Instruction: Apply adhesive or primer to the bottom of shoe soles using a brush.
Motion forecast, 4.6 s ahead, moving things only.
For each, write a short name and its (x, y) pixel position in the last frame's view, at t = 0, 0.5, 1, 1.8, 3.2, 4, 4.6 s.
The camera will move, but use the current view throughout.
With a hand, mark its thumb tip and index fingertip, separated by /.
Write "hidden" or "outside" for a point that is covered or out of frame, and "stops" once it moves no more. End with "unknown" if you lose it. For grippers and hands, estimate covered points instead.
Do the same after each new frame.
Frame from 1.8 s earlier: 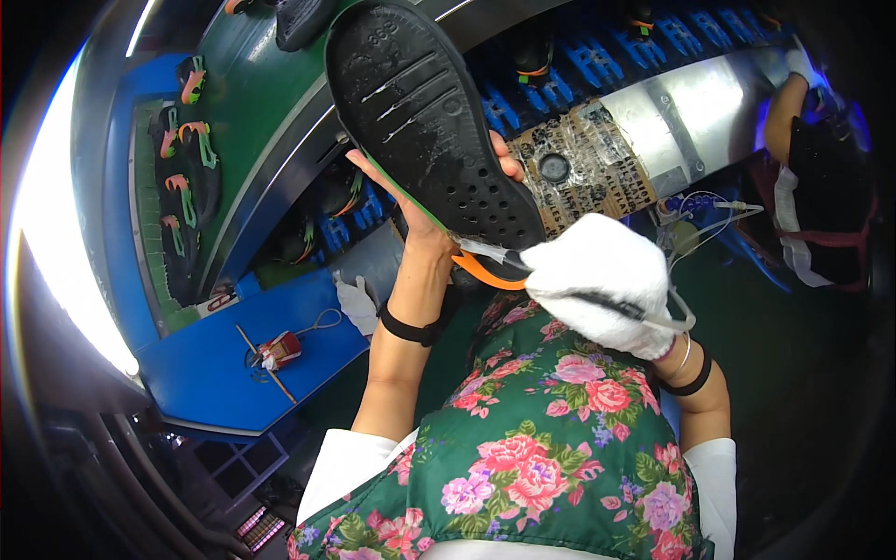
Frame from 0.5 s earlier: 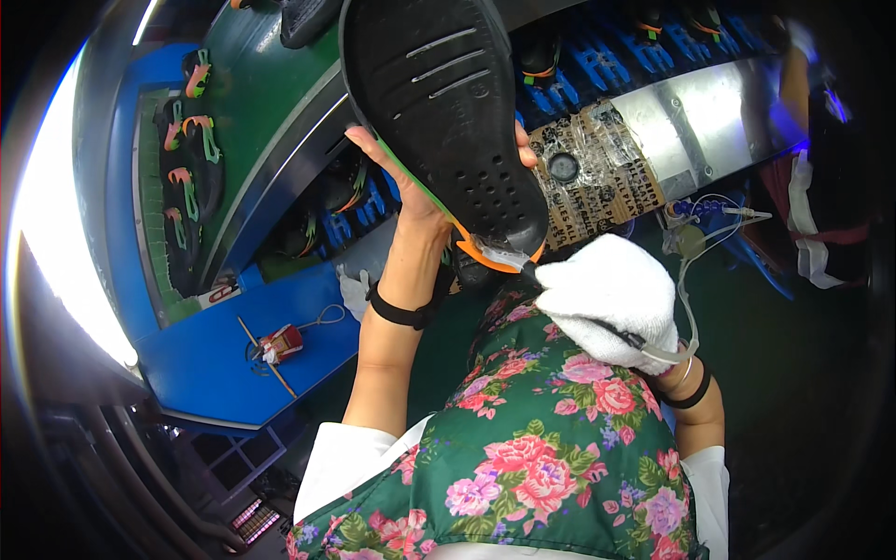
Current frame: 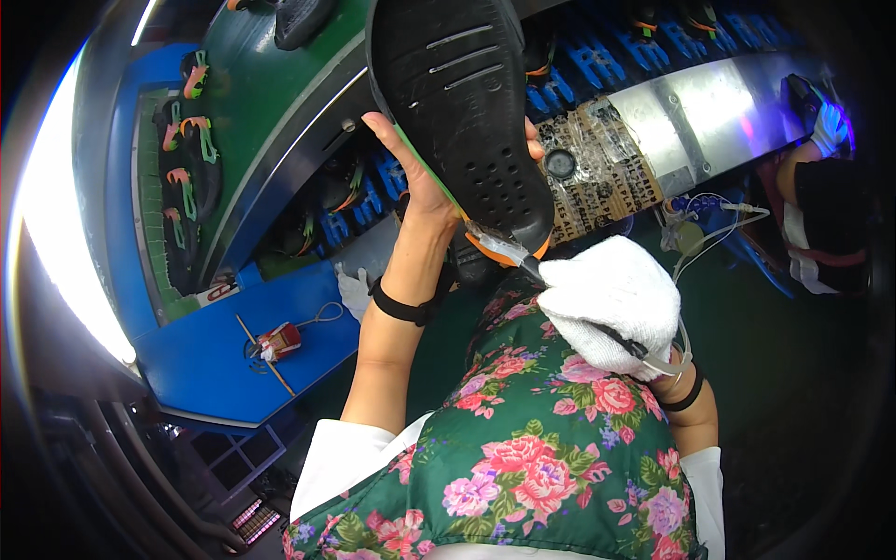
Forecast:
black shoe sole with orange and green trim: (459, 115) (460, 110) (440, 110) (434, 115) (485, 110) (505, 123) (552, 128)
black-handled glue brush with tube: (560, 294) (559, 295) (579, 275) (574, 278) (577, 301) (596, 281) (576, 266)
left hand: (346, 125)/(501, 86) (352, 118)/(504, 83) (327, 130)/(490, 88) (327, 133)/(495, 107) (358, 83)/(500, 58) (373, 87)/(513, 65) (438, 79)/(578, 108)
right hand: (557, 314)/(543, 297) (561, 310)/(553, 296) (569, 291)/(572, 280) (569, 294)/(572, 283) (575, 321)/(568, 311) (584, 294)/(585, 277) (575, 293)/(561, 279)

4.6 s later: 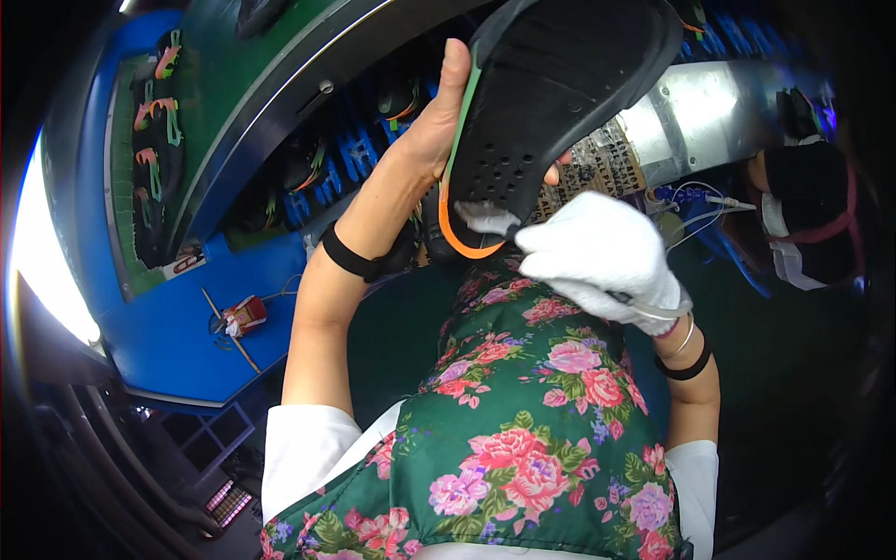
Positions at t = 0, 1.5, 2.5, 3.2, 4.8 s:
black shoe sole with orange and green trim: (539, 105) (524, 136) (537, 127) (503, 79) (502, 70)
black-handled glue brush with tube: (553, 252) (614, 206) (585, 188) (568, 199) (561, 273)
left hand: (420, 45)/(569, 88) (445, 149)/(531, 132) (477, 146)/(571, 144) (432, 98)/(565, 69) (399, 69)/(551, 50)
right hand: (550, 280)/(536, 265) (595, 210)/(598, 192) (576, 203)/(568, 176) (564, 209)/(562, 190) (555, 283)/(555, 275)

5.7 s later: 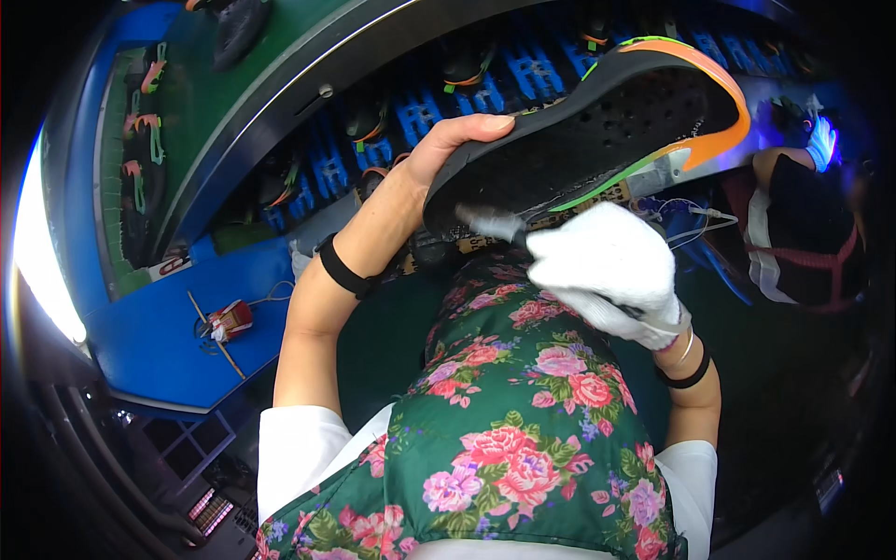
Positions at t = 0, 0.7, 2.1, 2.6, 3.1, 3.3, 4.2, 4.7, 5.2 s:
black shoe sole with orange and green trim: (588, 140) (539, 107) (416, 90) (354, 46) outside stops
black-handled glue brush with tube: (553, 252) (569, 233) (642, 246) (661, 238) (695, 231) (711, 232) (736, 207) (729, 192) (725, 170)
left hand: (488, 113)/(544, 126) (474, 82)/(542, 97) (388, 95)/(453, 85) (229, 95)/outside outside outside unknown
right hand: (546, 295)/(532, 281) (561, 243)/(565, 226) (647, 256)/(655, 242) (662, 245)/(666, 228) (696, 236)/(700, 222) (708, 235)/(715, 223) (735, 210)/(739, 200) (729, 196)/(732, 188) (720, 177)/(716, 168)

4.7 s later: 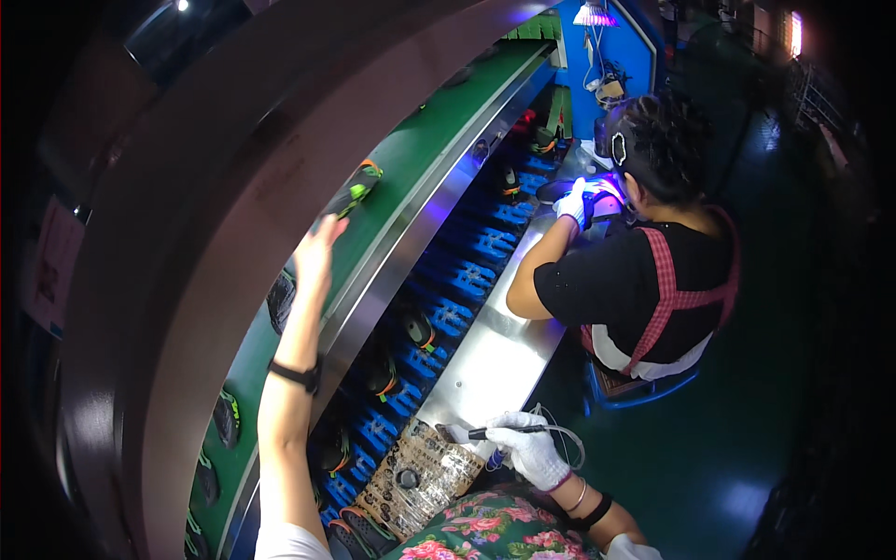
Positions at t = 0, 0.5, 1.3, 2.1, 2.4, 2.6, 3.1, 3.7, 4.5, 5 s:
black shoe sole with orange and green trim: (353, 192) (332, 473) (371, 519) (352, 513) (354, 497) (357, 492) (350, 497) (342, 499) (322, 495) (317, 488)
black-handled glue brush with tube: (490, 433) (455, 443) (369, 506) (355, 511) (337, 527) (338, 518) (343, 536) (361, 539) (370, 530) (375, 538)
left hand: (331, 218)/(327, 207) (253, 424)/(259, 409) (338, 507)/(388, 495) (331, 519)/(352, 493) (335, 512)/(370, 478) (340, 509)/(367, 475) (336, 510)/(376, 490) (317, 504)/(364, 484) (292, 500)/(342, 474) (285, 496)/(334, 469)
right hand: (492, 436)/(490, 429) (454, 450)/(449, 448) (370, 514)/(363, 498) (373, 530)/(347, 515) (354, 537)/(327, 527) (350, 536)/(328, 529) (352, 540)/(337, 534) (369, 542)/(352, 540) (379, 541)/(361, 536) (382, 544)/(371, 542)

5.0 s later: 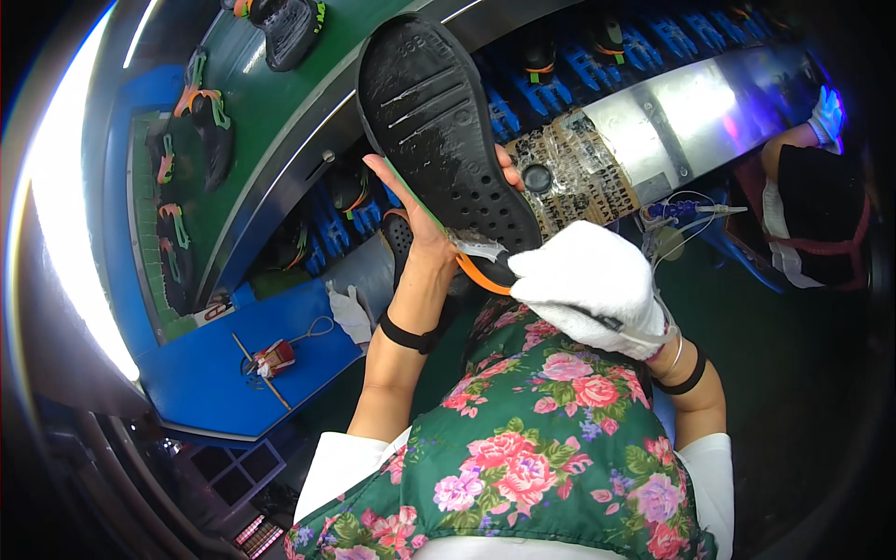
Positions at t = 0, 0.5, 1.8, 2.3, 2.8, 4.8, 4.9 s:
black shoe sole with orange and green trim: (442, 151) (437, 144) (456, 124) (450, 128) (471, 139) (522, 179) (524, 180)
black-handled glue brush with tube: (535, 280) (550, 273) (562, 274) (570, 273) (557, 285) (604, 236) (603, 234)
left hand: (352, 167)/(482, 127) (342, 160)/(482, 120) (350, 132)/(495, 94) (343, 139)/(495, 107) (361, 128)/(527, 114) (467, 195)/(541, 165) (467, 193)/(547, 163)
right hand: (537, 297)/(530, 288) (542, 293)/(543, 283) (556, 292)/(560, 280) (564, 281)/(569, 274) (553, 298)/(547, 284) (594, 243)/(599, 236) (591, 242)/(596, 235)

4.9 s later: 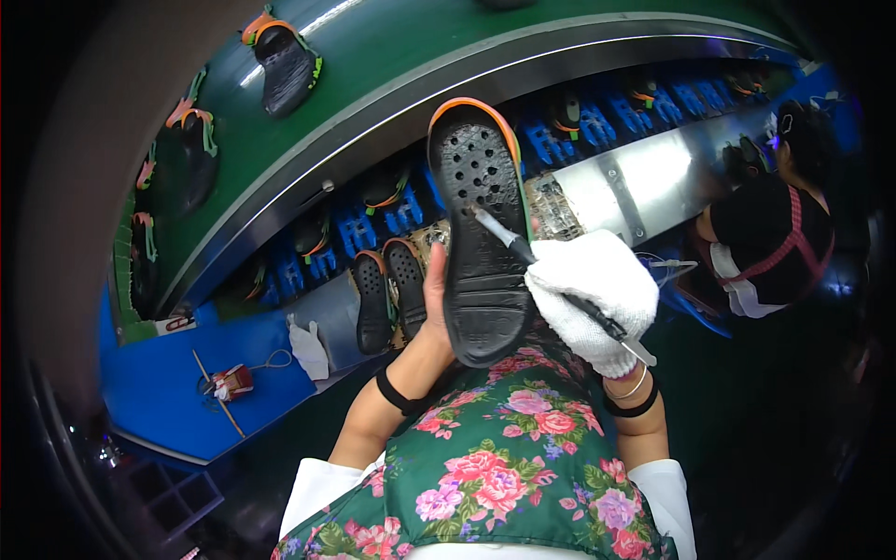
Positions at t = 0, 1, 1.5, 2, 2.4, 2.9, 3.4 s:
black shoe sole with orange and green trim: (482, 231) (476, 234) (460, 198) (431, 191) (422, 186) (426, 184) (460, 188)
black-handled glue brush with tube: (546, 273) (526, 257) (493, 269) (510, 285) (510, 286) (493, 332) (508, 312)
left hand: (430, 239)/(504, 217) (431, 239)/(508, 226) (413, 210)/(510, 184) (383, 195)/(478, 150) (375, 188)/(467, 145) (361, 192)/(473, 151) (381, 185)/(494, 171)
right hand: (537, 281)/(540, 273) (517, 289)/(510, 259) (496, 294)/(482, 274) (499, 302)/(498, 292) (499, 312)/(498, 303) (490, 348)/(488, 335) (503, 335)/(495, 324)

